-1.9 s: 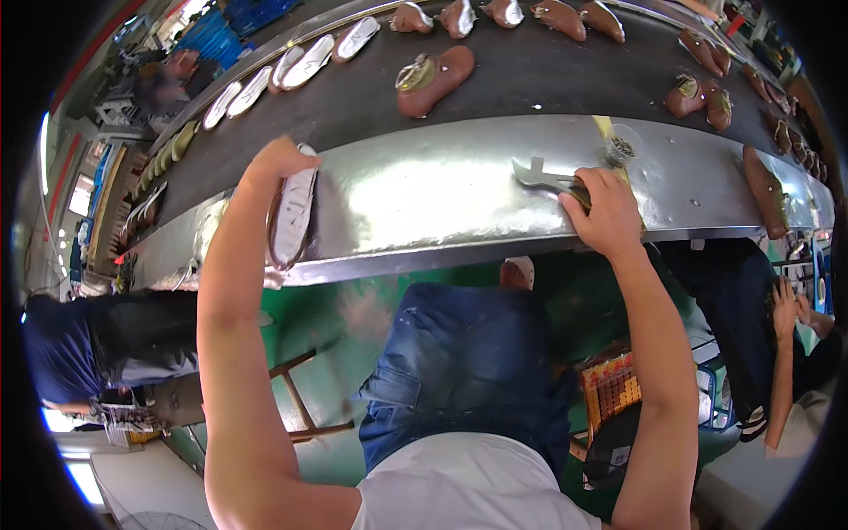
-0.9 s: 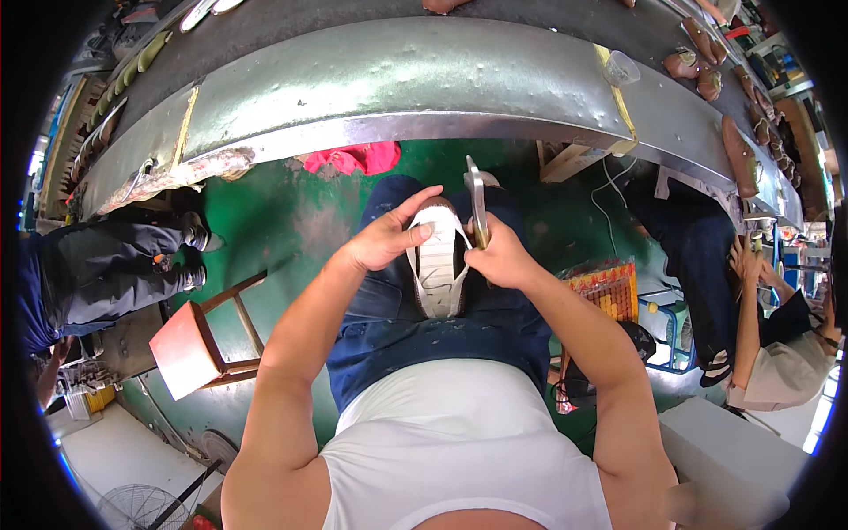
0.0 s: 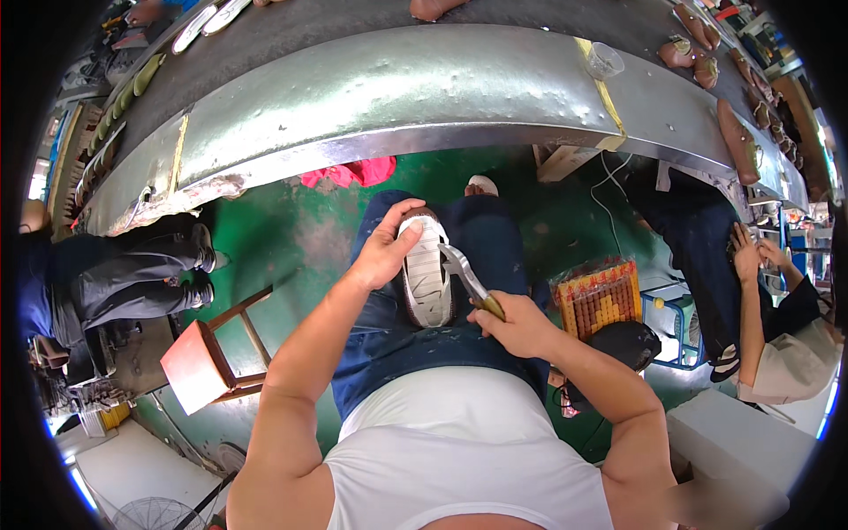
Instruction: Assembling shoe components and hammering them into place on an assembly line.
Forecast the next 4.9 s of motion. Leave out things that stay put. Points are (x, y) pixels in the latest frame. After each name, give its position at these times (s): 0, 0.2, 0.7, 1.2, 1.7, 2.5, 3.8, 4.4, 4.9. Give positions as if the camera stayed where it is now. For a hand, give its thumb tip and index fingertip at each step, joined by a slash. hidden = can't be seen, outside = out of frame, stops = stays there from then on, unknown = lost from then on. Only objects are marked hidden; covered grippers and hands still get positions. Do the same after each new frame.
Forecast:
metal lasting pliers with hammer head: (469, 278) (461, 274) (468, 267) (481, 244) (463, 260) (459, 259) (450, 253) (468, 263) (484, 193)
brown leather shoe on a last: (425, 269) (427, 271) (427, 271) (428, 271) (433, 271) (432, 273) (430, 271) (427, 275) (481, 278)
left hand: (419, 226)/(423, 204) (417, 225)/(418, 206) (422, 233)/(421, 208) (420, 228)/(423, 210) (424, 236)/(424, 208) (423, 230)/(429, 212) (415, 232)/(419, 210) (418, 232)/(418, 213) (461, 306)/(452, 259)
right hand: (477, 313)/(479, 311) (464, 310)/(459, 306) (466, 301)/(459, 299) (486, 284)/(480, 279) (461, 291)/(457, 295) (459, 283)/(457, 294) (452, 271)/(461, 268) (476, 291)/(484, 289) (473, 221)/(492, 232)

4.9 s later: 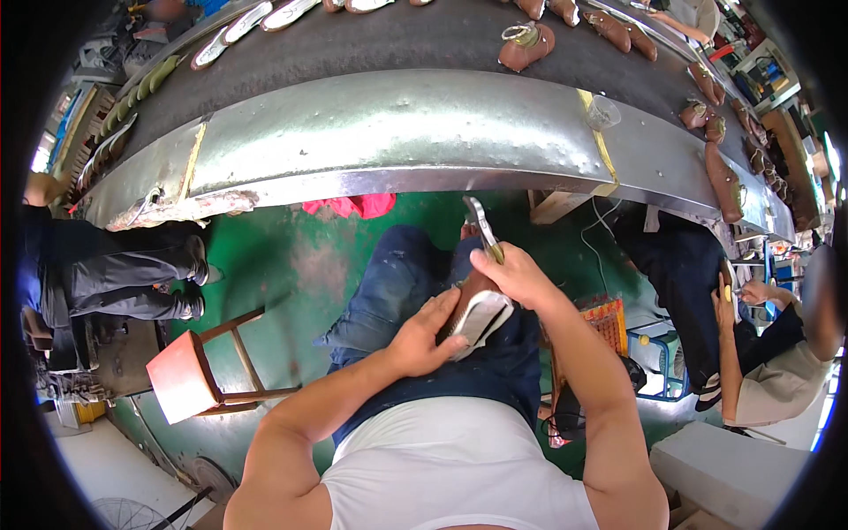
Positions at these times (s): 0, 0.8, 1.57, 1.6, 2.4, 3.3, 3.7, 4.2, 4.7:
metal lasting pliers with hammer head: (485, 232) (481, 246) (476, 321) (474, 320) (473, 322) (472, 274) (519, 289) (507, 313) (479, 319)
brown leather shoe on a last: (478, 311) (445, 303) (466, 306) (465, 306) (453, 302) (451, 300) (449, 279) (446, 313) (456, 311)
left hand: (460, 336)/(452, 292) (439, 292)/(435, 291) (452, 338)/(442, 301) (453, 339)/(443, 300) (423, 292)/(430, 289) (449, 335)/(435, 289) (419, 316)/(414, 269) (442, 314)/(436, 287) (443, 305)/(438, 306)
right hand: (474, 258)/(490, 268) (447, 280)/(456, 271) (503, 338)/(500, 321) (503, 337)/(499, 319) (495, 337)/(495, 320) (480, 294)/(486, 309) (521, 300)/(511, 313) (509, 342)/(514, 341) (493, 348)/(499, 351)

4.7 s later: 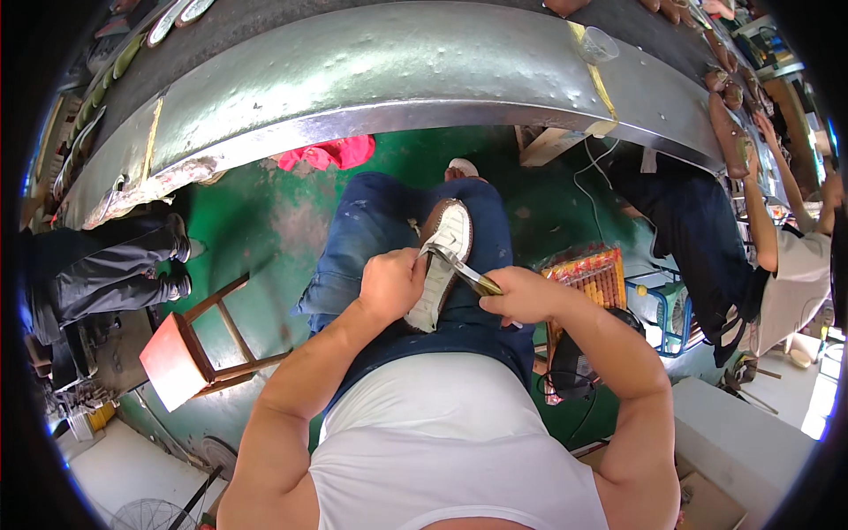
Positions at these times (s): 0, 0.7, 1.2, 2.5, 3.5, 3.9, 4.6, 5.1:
metal lasting pliers with hammer head: (464, 270) (459, 274) (459, 233) (457, 309) (468, 281) (616, 157) (636, 68) (640, 79)
brown leather shoe on a last: (439, 262) (435, 260) (440, 264) (434, 268) (440, 267) (407, 220) outside outside
left hand: (423, 256)/(418, 258) (433, 243)/(428, 229) (449, 246)/(437, 232) (445, 254)/(436, 239) (432, 307)/(410, 255) (367, 273)/(364, 210) outside outside
right hand: (480, 302)/(488, 306) (458, 298)/(456, 303) (472, 254)/(483, 255) (474, 329)/(490, 314) (479, 302)/(485, 292) (611, 182)/(613, 170) (636, 84)/(651, 81) (640, 96)/(657, 90)

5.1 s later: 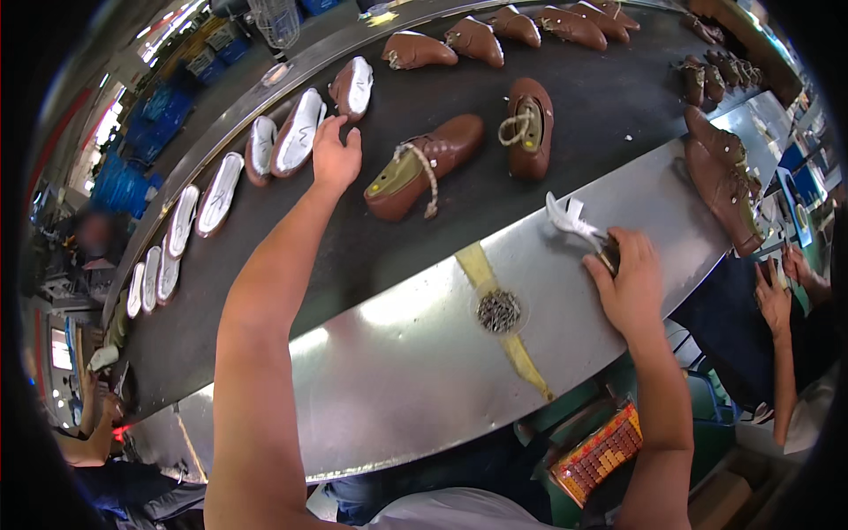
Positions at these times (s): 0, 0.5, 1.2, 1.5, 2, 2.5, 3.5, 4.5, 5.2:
metal lasting pliers with hammer head: (586, 232) (576, 262) (582, 253) (581, 243) (570, 223) (453, 479) (444, 513) (444, 491) (459, 476)
brown leather shoe with marked white insole: (419, 52) (415, 48) (420, 87) (412, 83) (253, 369) (273, 395) (423, 511) (434, 494) (440, 497)
brown leather shoe with marked white insole: (352, 87) (352, 87) (352, 87) (368, 81) (219, 365) (225, 419) stops
left hand: (354, 130)/(344, 118) (465, 56)/(453, 36) (406, 104)/(375, 91) (394, 95)/(366, 107) (221, 414)/(221, 407) (265, 374)/(241, 350) (396, 502)/(391, 476) (406, 479)/(404, 456) (400, 491)/(409, 480)
right hand: (593, 261)/(614, 234) (586, 290)/(606, 251) (590, 283)/(610, 248) (588, 273)/(607, 242) (580, 255)/(600, 227) (460, 505)/(457, 492) outside/(455, 521) (459, 519)/(475, 511) (460, 507)/(458, 489)

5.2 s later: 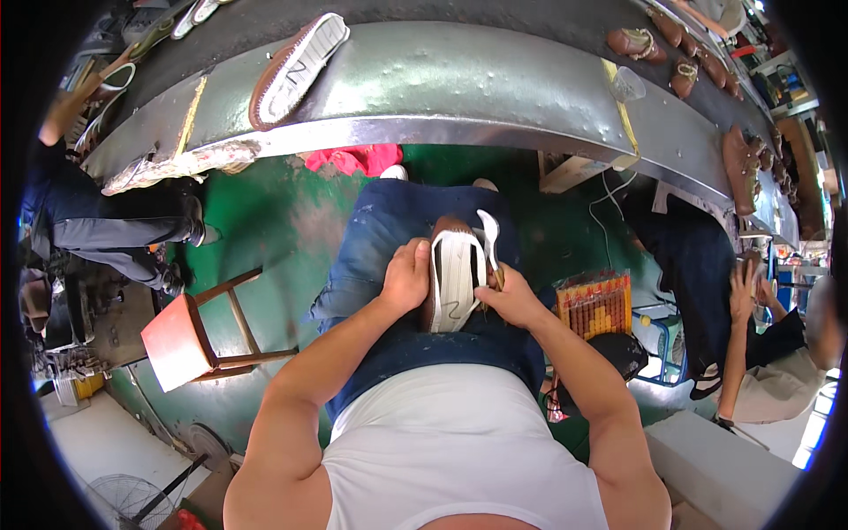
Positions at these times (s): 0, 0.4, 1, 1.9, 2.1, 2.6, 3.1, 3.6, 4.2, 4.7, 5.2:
metal lasting pliers with hammer head: (492, 252) (503, 256) (504, 258) (467, 305) (477, 276) (502, 257) (476, 281) (531, 269) (486, 291) (489, 290) (473, 283)
brown leather shoe with marked white insole: (453, 276) (467, 279) (463, 276) (457, 268) (459, 270) (464, 271) (461, 272) (451, 245) (461, 276) (468, 278) (453, 280)
left hand: (422, 243)/(427, 245) (452, 275)/(444, 255) (451, 317)/(431, 269) (423, 270)/(430, 260) (430, 273)/(432, 260) (451, 298)/(459, 263) (449, 314)/(431, 261) (470, 218)/(453, 193) (442, 271)/(442, 267) (447, 273)/(444, 268) (427, 259)/(455, 261)
right hand: (474, 291)/(476, 273) (482, 294)/(481, 280) (506, 290)/(504, 273) (494, 322)/(495, 309) (507, 294)/(501, 261) (510, 289)/(516, 284) (488, 298)/(502, 297) (526, 295)/(521, 285) (505, 319)/(500, 294) (513, 321)/(507, 297) (490, 307)/(504, 303)

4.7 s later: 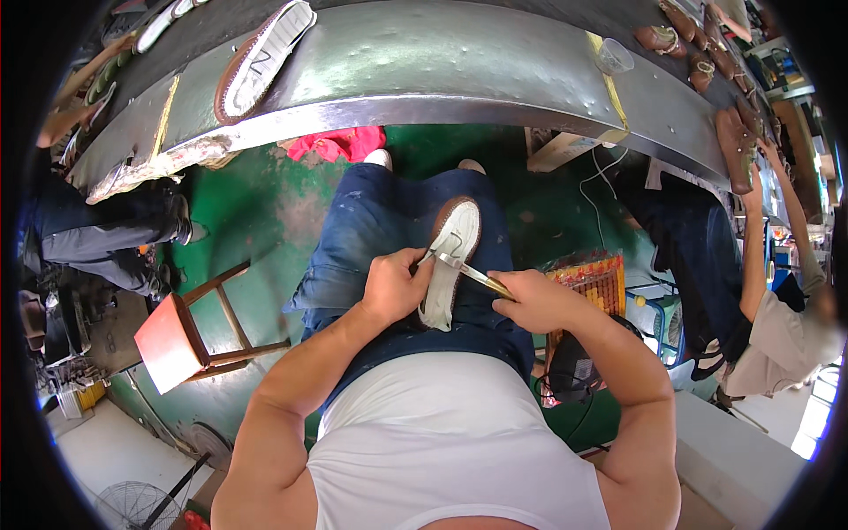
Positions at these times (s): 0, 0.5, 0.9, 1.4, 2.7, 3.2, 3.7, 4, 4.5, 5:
metal lasting pliers with hammer head: (470, 273) (455, 266) (456, 267) (449, 236) (461, 280) (478, 247) (489, 232) (488, 219) (480, 225) (501, 237)
brown leather shoe with marked white insole: (448, 261) (433, 264) (432, 258) (440, 260) (440, 257) outside outside stops
brown leather shoe with white insole: hidden hidden hidden hidden hidden outside outside outside outside (430, 241)
left hand: (426, 257)/(424, 252) (406, 244)/(436, 244) (422, 241)/(423, 226) (438, 243)/(432, 231) (433, 290)/(415, 244) outside outside outside outside (430, 252)/(411, 213)
right hand: (497, 305)/(491, 280) (473, 291)/(488, 286) (464, 293)/(459, 303) (462, 244)/(479, 251) (473, 291)/(488, 296) (487, 260)/(481, 277) (497, 243)/(485, 260) (496, 220)/(483, 241) (490, 232)/(478, 255) (506, 245)/(490, 264)

